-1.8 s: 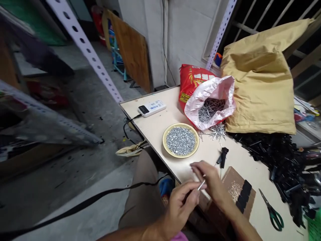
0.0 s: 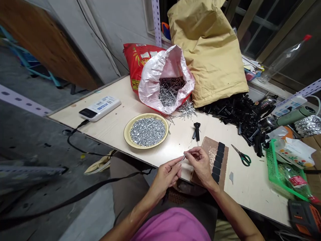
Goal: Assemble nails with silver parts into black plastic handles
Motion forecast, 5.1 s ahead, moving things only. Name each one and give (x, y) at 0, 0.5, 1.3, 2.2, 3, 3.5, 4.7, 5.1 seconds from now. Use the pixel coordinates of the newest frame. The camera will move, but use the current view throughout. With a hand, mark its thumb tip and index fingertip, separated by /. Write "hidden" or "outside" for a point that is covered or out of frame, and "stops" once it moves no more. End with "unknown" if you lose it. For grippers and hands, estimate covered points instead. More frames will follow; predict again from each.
black plastic handle with nail: (181, 161) (183, 161) (188, 169) (190, 167) (192, 169) (193, 172) (194, 171) (195, 168)
left hand: (184, 163)/(186, 156) (187, 162)/(187, 156) (191, 169)/(193, 169) (192, 169)/(195, 166) (194, 171)/(197, 168) (196, 174)/(198, 173) (193, 174)/(199, 171) (194, 171)/(201, 167)
right hand: (185, 153)/(188, 152) (191, 159)/(185, 158) (193, 165)/(189, 165) (196, 161)/(192, 163) (198, 167)/(195, 167) (199, 172)/(195, 171) (197, 166)/(200, 174) (199, 161)/(201, 172)

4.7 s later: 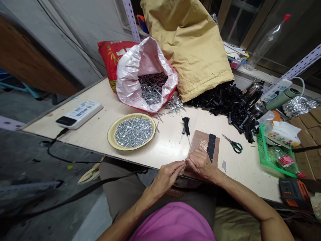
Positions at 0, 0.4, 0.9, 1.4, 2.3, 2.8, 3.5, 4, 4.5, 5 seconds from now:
black plastic handle with nail: (184, 163) (184, 161) (184, 158) (185, 156) (185, 155) (183, 154) (172, 146) (160, 150) (127, 148) (131, 146)
left hand: (182, 167)/(189, 163) (183, 164)/(191, 159) (183, 162)/(191, 154) (178, 161)/(189, 152) (184, 159)/(189, 155) (189, 154)/(189, 150) (178, 145)/(177, 143) (163, 147)/(168, 145) (125, 145)/(138, 140) (129, 146)/(143, 139)
right hand: (185, 158)/(190, 166) (187, 154)/(191, 163) (186, 154)/(188, 162) (186, 154)/(185, 160) (188, 153)/(189, 151) (190, 153)/(184, 149) (189, 152)/(186, 154) (142, 128)/(143, 130) (144, 126)/(142, 129) (136, 136)/(139, 135)

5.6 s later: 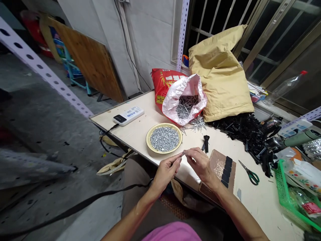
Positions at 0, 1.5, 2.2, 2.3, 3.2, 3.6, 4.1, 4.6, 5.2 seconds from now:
black plastic handle with nail: (181, 155) (192, 167) (193, 168) (193, 168) (197, 170) (203, 172) (236, 172) (232, 179) (241, 192)
left hand: (183, 158)/(184, 152) (195, 167)/(196, 168) (195, 170)/(197, 171) (195, 170)/(197, 170) (199, 172)/(201, 174) (212, 160)/(210, 162) (234, 173)/(234, 172) (216, 178)/(218, 168) (215, 177)/(218, 168)
right hand: (188, 155)/(182, 156) (197, 166)/(193, 166) (197, 169)/(195, 169) (198, 169)/(195, 169) (201, 164)/(199, 174) (208, 168)/(203, 170) (238, 175)/(233, 174) (235, 181)/(230, 181) (234, 193)/(229, 191)

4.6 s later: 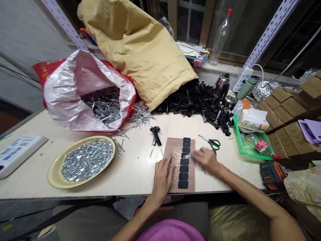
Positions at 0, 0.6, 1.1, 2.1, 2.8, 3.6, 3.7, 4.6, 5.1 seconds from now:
black plastic handle with nail: (193, 155) (202, 163) (199, 193) hidden hidden hidden hidden hidden hidden
black plastic handle with nail: (157, 138) (157, 138) (157, 138) (156, 133) (108, 151) (125, 156) (129, 157) (133, 155) (118, 159)
left hand: (173, 165)/(173, 153) (170, 164)/(172, 153) (167, 164)/(170, 153) (135, 165)/(139, 155) (106, 161)/(116, 152) (40, 162)/(56, 161) (36, 163)/(50, 163) (82, 159)/(99, 154) (89, 155)/(100, 155)
right hand: (195, 156)/(192, 158) (195, 169)/(191, 169) (188, 196)/(185, 201) (160, 140)/(161, 145) (83, 153)/(103, 155) (94, 152)/(106, 153) (102, 153)/(112, 153) (110, 159)/(127, 155) (90, 165)/(104, 162)

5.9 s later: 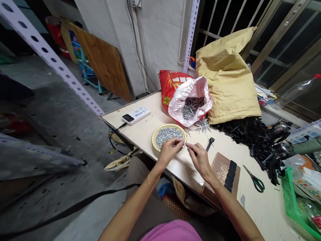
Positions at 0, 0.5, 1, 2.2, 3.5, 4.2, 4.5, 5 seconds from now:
black plastic handle with nail: (193, 151) (200, 155) (209, 165) (213, 172) (217, 176) (227, 183) stops
left hand: (183, 142)/(184, 143) (193, 147)/(192, 148) (202, 154)/(200, 153) (206, 162)/(203, 163) (208, 164)/(206, 166) (214, 171)/(207, 172) stops
right hand: (189, 148)/(183, 144) (197, 153)/(190, 147) (203, 159)/(200, 159) (206, 166)/(204, 165) (210, 169)/(206, 170) (214, 175)/(211, 175) stops

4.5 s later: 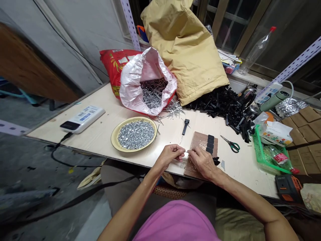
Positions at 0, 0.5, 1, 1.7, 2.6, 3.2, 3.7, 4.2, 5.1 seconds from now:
black plastic handle with nail: (204, 158) (203, 157) (197, 156) (219, 157) (222, 159) (222, 159) (223, 164) (198, 194) hidden
left hand: (188, 150)/(183, 153) (188, 150)/(183, 153) (188, 152)/(182, 154) (192, 149)/(193, 150) (191, 162)/(203, 149) (191, 161)/(202, 149) (192, 161)/(200, 149) (191, 159)/(193, 149) (141, 133)/(145, 131)
right hand: (191, 153)/(188, 155) (190, 153)/(188, 154) (189, 154)/(188, 157) (210, 152)/(206, 152) (214, 157)/(210, 159) (213, 160)/(208, 163) (214, 162)/(209, 164) (193, 181)/(191, 187) (178, 129)/(175, 131)

